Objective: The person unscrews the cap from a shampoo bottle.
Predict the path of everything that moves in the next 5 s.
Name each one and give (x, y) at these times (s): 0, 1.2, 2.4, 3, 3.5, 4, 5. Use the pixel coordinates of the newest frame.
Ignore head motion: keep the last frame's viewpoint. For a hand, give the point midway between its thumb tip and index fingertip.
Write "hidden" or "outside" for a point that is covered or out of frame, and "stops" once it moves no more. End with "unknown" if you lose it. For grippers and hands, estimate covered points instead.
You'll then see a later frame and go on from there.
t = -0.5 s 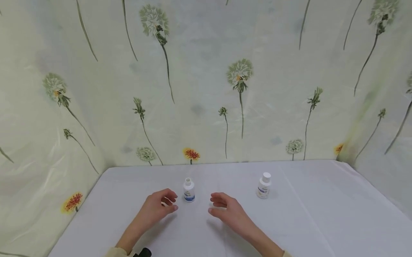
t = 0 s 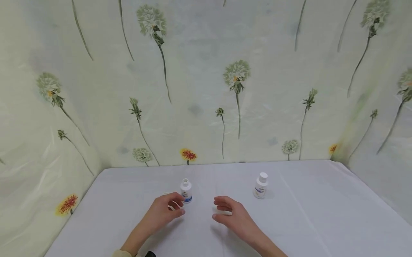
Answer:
left hand: (194, 203) (215, 205) (233, 199) (238, 196) (243, 191) (248, 187) (261, 182)
right hand: (220, 203) (241, 204) (263, 199) (274, 196) (275, 192) (273, 189) (268, 187)

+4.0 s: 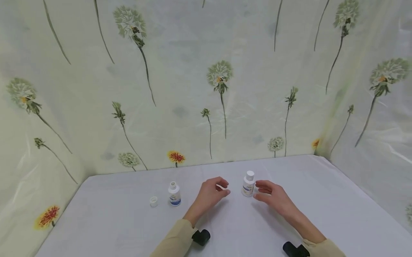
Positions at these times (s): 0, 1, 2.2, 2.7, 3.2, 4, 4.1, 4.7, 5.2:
small white shampoo bottle: (248, 186) (248, 185) (247, 186) (246, 188) (245, 190) (235, 191) (233, 191) (223, 190) (214, 191)
white screw cap: (250, 175) (250, 175) (249, 176) (248, 177) (246, 178) (235, 179) (233, 179) (222, 178) (213, 179)
left hand: (236, 186) (248, 180) (253, 177) (256, 175) (254, 176) (243, 177) (241, 177) (231, 176) (222, 177)
right hand: (260, 186) (255, 184) (253, 184) (252, 186) (250, 187) (241, 189) (239, 189) (228, 188) (220, 189)

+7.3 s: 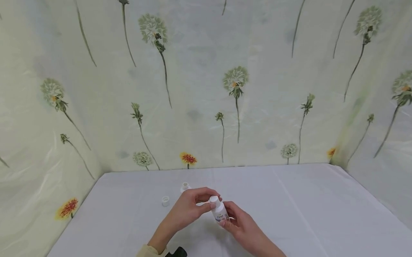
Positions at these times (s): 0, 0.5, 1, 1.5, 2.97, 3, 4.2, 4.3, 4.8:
small white shampoo bottle: (220, 211) (221, 210) (224, 211) (224, 210) stops
right hand: (225, 210) (226, 209) (228, 208) (229, 209) (231, 207) stops

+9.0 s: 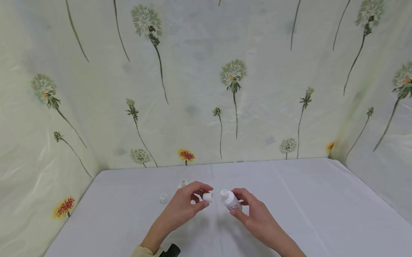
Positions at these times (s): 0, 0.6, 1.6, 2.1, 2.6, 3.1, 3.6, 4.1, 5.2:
small white shampoo bottle: (231, 201) (235, 196) (238, 194) (240, 192) (245, 191) (252, 188) (257, 186) (261, 185) (264, 186)
white screw cap: (207, 197) (210, 197) (210, 204) (212, 201) (216, 198) (225, 194) (231, 192) (236, 191) (243, 192)
left hand: (218, 195) (222, 194) (219, 203) (221, 200) (225, 197) (234, 194) (240, 192) (244, 191) (251, 191)
right hand: (236, 200) (239, 193) (242, 193) (244, 190) (249, 189) (257, 186) (262, 184) (266, 183) (269, 184)

